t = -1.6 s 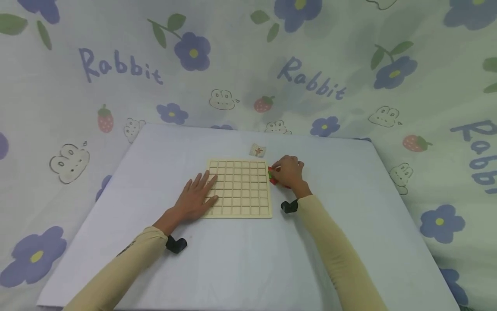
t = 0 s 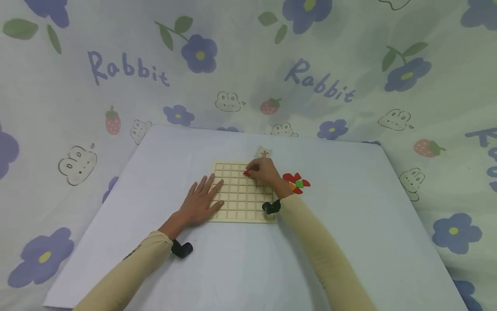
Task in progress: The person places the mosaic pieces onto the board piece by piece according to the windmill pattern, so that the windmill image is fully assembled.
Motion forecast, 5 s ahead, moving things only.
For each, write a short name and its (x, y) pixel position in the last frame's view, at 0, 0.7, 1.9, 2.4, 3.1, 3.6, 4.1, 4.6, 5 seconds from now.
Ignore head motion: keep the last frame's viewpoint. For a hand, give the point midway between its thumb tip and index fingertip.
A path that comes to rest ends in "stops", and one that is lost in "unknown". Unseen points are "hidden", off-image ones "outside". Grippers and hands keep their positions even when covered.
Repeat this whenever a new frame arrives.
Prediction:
red quarter-circle tile: hidden hidden (284, 179) (282, 179) (278, 183) (274, 183) (258, 180) (244, 180) (244, 180)
right hand: (243, 171) (237, 173) (279, 183) (280, 181) (275, 184) (272, 184) (253, 180) (240, 181) (239, 180)

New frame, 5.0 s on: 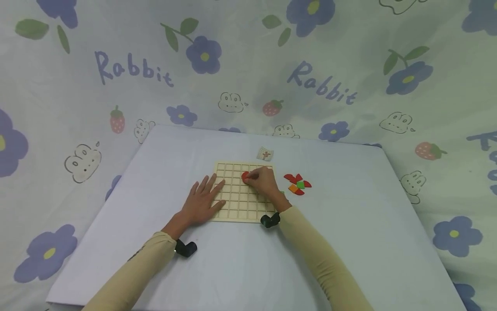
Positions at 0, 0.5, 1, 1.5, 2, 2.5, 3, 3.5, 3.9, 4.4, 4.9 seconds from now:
red quarter-circle tile: (288, 176) (288, 176) (288, 176) (287, 177) (281, 176) (263, 174) (254, 179) stops
right hand: (241, 180) (238, 182) (254, 179) (286, 177) (279, 175) (261, 175) (251, 179) (250, 179) (247, 182) (258, 181) (254, 182)

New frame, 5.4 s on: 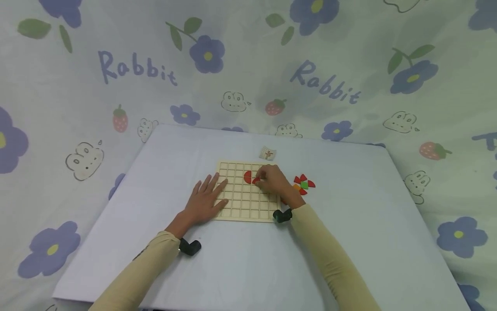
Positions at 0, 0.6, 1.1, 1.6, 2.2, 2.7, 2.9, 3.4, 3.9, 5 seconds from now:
red quarter-circle tile: (303, 177) (303, 177) (303, 177) (303, 177) (303, 177) (303, 177) (303, 177) (302, 179) (287, 176) (263, 182)
right hand: (251, 182) (250, 179) (255, 179) (274, 191) (285, 192) (298, 181) (296, 179) (295, 183) (283, 175) (261, 184)

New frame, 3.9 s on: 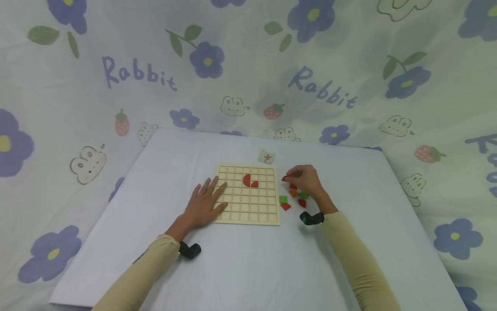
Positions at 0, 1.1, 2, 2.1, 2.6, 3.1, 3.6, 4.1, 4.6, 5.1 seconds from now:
red quarter-circle tile: (286, 179) (262, 185) stops
red quarter-circle tile: (293, 186) (293, 186) (293, 186) (293, 186) (293, 184) (277, 182) (258, 186) (254, 190) stops
right hand: (282, 178) (261, 187) (291, 189) (293, 189) (288, 187) (273, 182) (254, 187) (251, 191) (262, 192) (290, 202)

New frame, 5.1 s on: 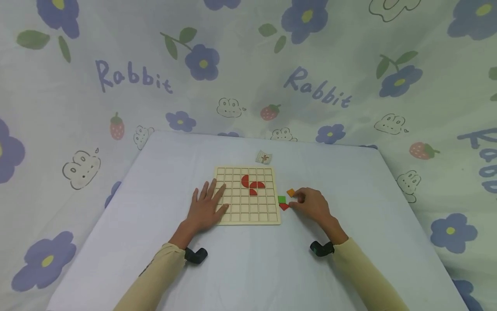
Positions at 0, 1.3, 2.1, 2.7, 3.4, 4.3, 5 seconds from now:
red quarter-circle tile: (300, 201) (277, 196) (261, 194) (255, 199) stops
right hand: (289, 202) (275, 199) (256, 194) (250, 199) (249, 202) (246, 202) (262, 200)

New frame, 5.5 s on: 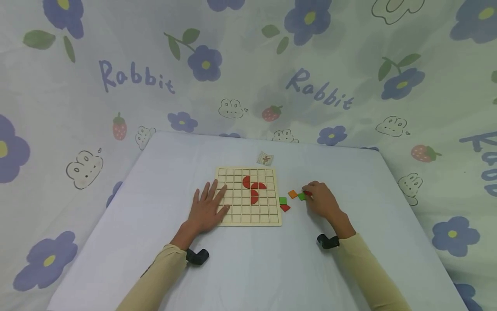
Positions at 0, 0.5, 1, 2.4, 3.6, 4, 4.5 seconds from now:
red quarter-circle tile: (308, 194) (295, 195) (295, 194) (250, 190) (246, 192) stops
right hand: (301, 195) (299, 194) (293, 198) (245, 190) (250, 193) (271, 199) (281, 213)

